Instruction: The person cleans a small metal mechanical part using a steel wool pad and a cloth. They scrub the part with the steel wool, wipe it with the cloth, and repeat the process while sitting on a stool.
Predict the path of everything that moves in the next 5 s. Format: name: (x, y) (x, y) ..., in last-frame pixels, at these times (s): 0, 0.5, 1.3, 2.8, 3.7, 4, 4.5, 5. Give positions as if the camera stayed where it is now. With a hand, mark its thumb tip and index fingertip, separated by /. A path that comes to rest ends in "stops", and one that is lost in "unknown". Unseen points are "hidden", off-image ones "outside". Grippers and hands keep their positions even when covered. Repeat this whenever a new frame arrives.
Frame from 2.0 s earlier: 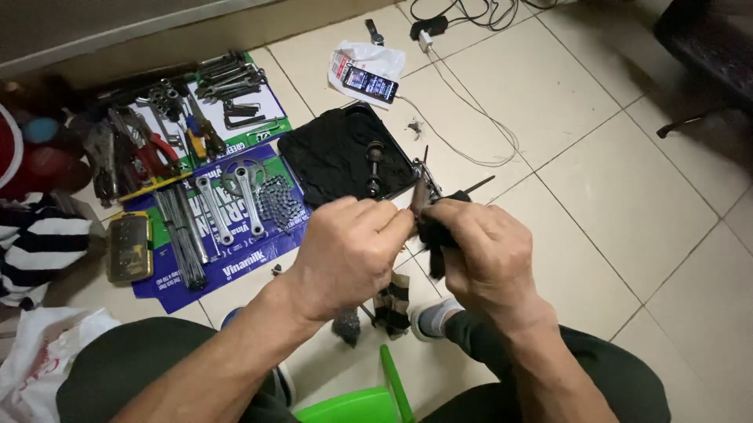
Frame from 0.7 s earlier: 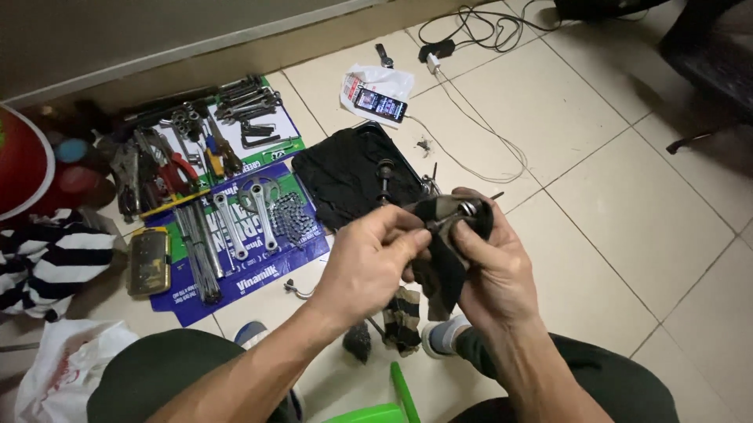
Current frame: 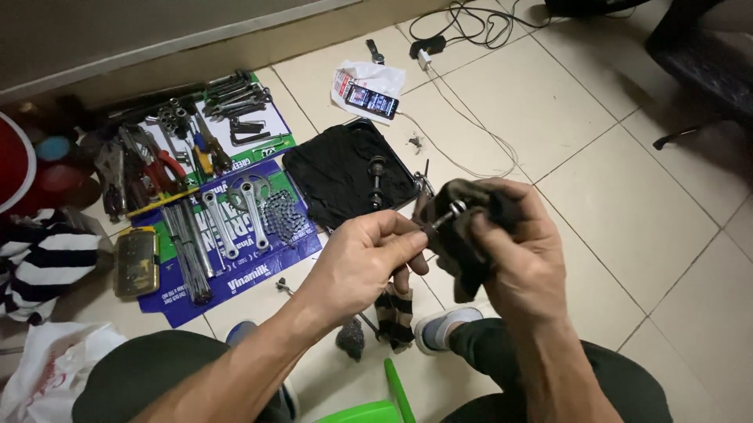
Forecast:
dark brown-and-black striped cloth: (465, 233) (453, 257) (466, 237) (448, 246) (443, 250) (443, 265) (460, 235) (439, 260)
metal pivot bolt: (445, 219) (442, 231) (434, 220) (432, 231) (431, 231) (432, 229) (427, 225) (430, 235)
left hand: (421, 236)/(427, 244) (429, 238)/(436, 243) (432, 244)/(428, 230) (418, 242)/(426, 229) (416, 234)/(424, 240) (419, 237)/(422, 227) (405, 224)/(412, 229) (424, 241)/(425, 237)
right hand: (475, 216)/(485, 180) (450, 231)/(475, 204) (487, 215)/(496, 192) (451, 236)/(458, 208) (447, 233)/(448, 214) (482, 212)/(483, 204) (500, 216)/(497, 200) (445, 232)/(443, 211)

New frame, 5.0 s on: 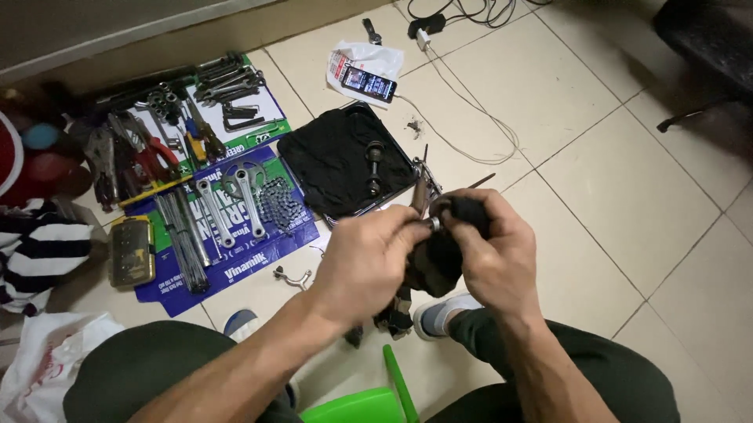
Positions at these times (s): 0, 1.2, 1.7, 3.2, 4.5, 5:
dark brown-and-black striped cloth: (441, 249) (435, 239) (456, 244) (465, 233) (451, 258) (467, 237)
metal pivot bolt: (432, 223) (420, 224) (421, 211) (417, 205) (412, 199) (411, 194)
left hand: (425, 230)/(427, 226) (405, 206)/(413, 239) (413, 215)/(412, 214) (409, 210)/(407, 191) (402, 186)/(409, 217) (402, 181)/(405, 210)
right hand: (447, 221)/(445, 199) (445, 233)/(452, 210) (502, 198)/(492, 190) (497, 216)/(488, 186) (473, 211)/(467, 207) (496, 201)/(493, 197)

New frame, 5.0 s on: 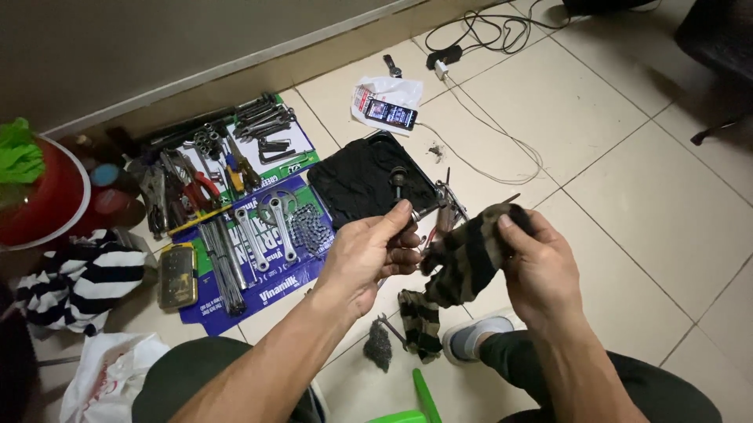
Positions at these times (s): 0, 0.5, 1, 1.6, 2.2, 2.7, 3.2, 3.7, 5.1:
dark brown-and-black striped cloth: (473, 253) (493, 231) (530, 229) (467, 254) stops
tan-and-black striped cloth: (420, 323) (420, 323) (420, 323) (413, 314) (414, 314) (452, 243) (452, 237) (454, 316) (436, 303)
metal pivot bolt: (418, 214) (416, 213) (411, 215) (386, 215) (337, 210) (367, 217) (408, 229) (421, 248) (417, 237)
left hand: (408, 201)/(413, 229) (408, 204)/(407, 225) (400, 219)/(405, 218) (383, 217)/(388, 210) (331, 214)/(335, 206) (359, 229)/(363, 210) (399, 245)/(407, 222) (412, 262)/(422, 247) (410, 234)/(405, 227)
right hand: (500, 218)/(498, 214) (532, 205)/(536, 201) (575, 205)/(577, 200) (417, 314)/(433, 310) (418, 300)/(427, 307) (488, 219)/(484, 224) (461, 258)/(454, 218) (464, 254)/(455, 243) (445, 278)/(450, 239)

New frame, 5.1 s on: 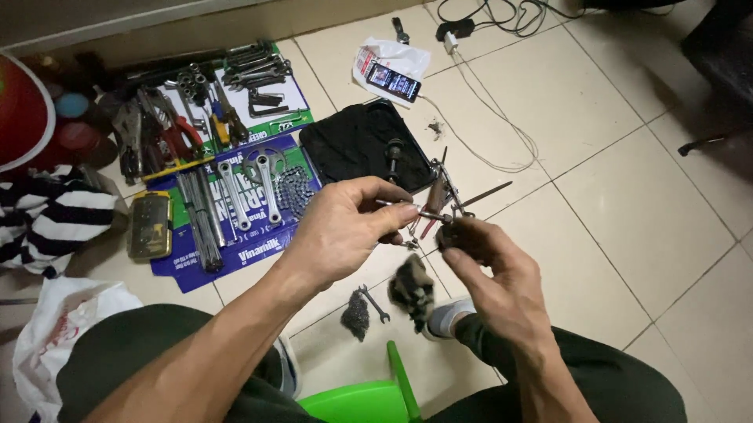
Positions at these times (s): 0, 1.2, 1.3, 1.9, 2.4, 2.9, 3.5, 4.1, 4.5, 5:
metal pivot bolt: (418, 211) (435, 230) (435, 230) (358, 192) (345, 297) (341, 307) (338, 319) stops
steel wool pad: (355, 315) (355, 315) (355, 315) (355, 315) (355, 315) (368, 299) (409, 258) (433, 206) (447, 242) (459, 238)
curved wire spring: hidden hidden hidden hidden (343, 244) (343, 244) (344, 250) (385, 215) (420, 244) (419, 236)
left hand: (413, 206)/(408, 199) (424, 232)/(437, 225) (426, 231)/(438, 230) (356, 216)/(352, 207) (338, 307)/(338, 306) (351, 266)/(341, 266) (350, 258)/(347, 259) (378, 220)/(384, 217) (408, 249)/(422, 243) (401, 244)/(417, 234)
right hand: (442, 256)/(451, 217) (439, 251)/(424, 241) (440, 251)/(423, 242) (418, 232)/(425, 232) (385, 275)/(393, 275) (372, 310)/(361, 291) (414, 256)/(413, 245) (428, 215)/(423, 195) (443, 235)/(435, 222) (456, 226)/(451, 215)

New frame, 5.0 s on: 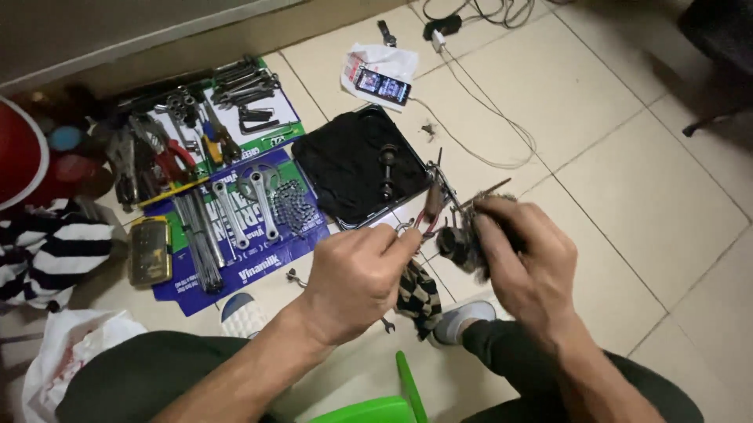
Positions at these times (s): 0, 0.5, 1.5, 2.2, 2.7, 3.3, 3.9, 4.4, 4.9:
steel wool pad: (485, 233) (476, 206) (489, 235) (505, 255) (470, 250) (518, 258) (484, 253) (464, 244) (516, 233)
curved wire spring: (426, 233) (428, 228) (414, 224) (413, 232) (431, 247) (434, 246) (433, 254) (421, 243) (411, 235)
left hand: (399, 246)/(423, 230) (410, 242)/(425, 238) (397, 239)/(414, 245) (396, 244)/(416, 236) (406, 256)/(424, 247) (400, 263)/(432, 254) (416, 263)/(425, 243) (413, 259)/(412, 187) (409, 243)/(401, 237)
right hand: (478, 216)/(471, 200) (448, 232)/(452, 202) (470, 245)/(473, 203) (494, 266)/(488, 241) (460, 271)/(451, 234) (513, 270)/(500, 242) (476, 280)/(469, 241) (470, 275)/(465, 267) (506, 243)/(508, 191)

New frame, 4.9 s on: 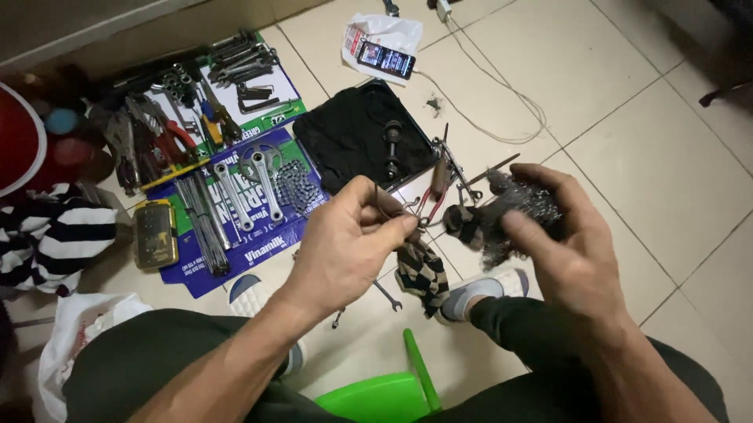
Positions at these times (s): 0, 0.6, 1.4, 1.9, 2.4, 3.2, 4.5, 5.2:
steel wool pad: (520, 211) (461, 219) (451, 217) (448, 212) (437, 238) (440, 223) (443, 236) (457, 198)
curved wire spring: (409, 216) (424, 224) (419, 221) (414, 223) (407, 213) (408, 216) (407, 216) (418, 213)
left hand: (407, 225)/(398, 218) (413, 236)/(407, 232) (408, 228)/(401, 225) (406, 225)/(399, 222) (404, 222)/(397, 215) (396, 218)/(390, 214) (403, 221)/(397, 213) (405, 222)/(418, 233)
right hand: (510, 222)/(512, 167) (452, 204)/(447, 194) (443, 204)/(445, 197) (439, 187)/(440, 179) (431, 215)/(429, 197) (422, 212)/(436, 180) (439, 209)/(436, 202) (450, 190)/(453, 184)

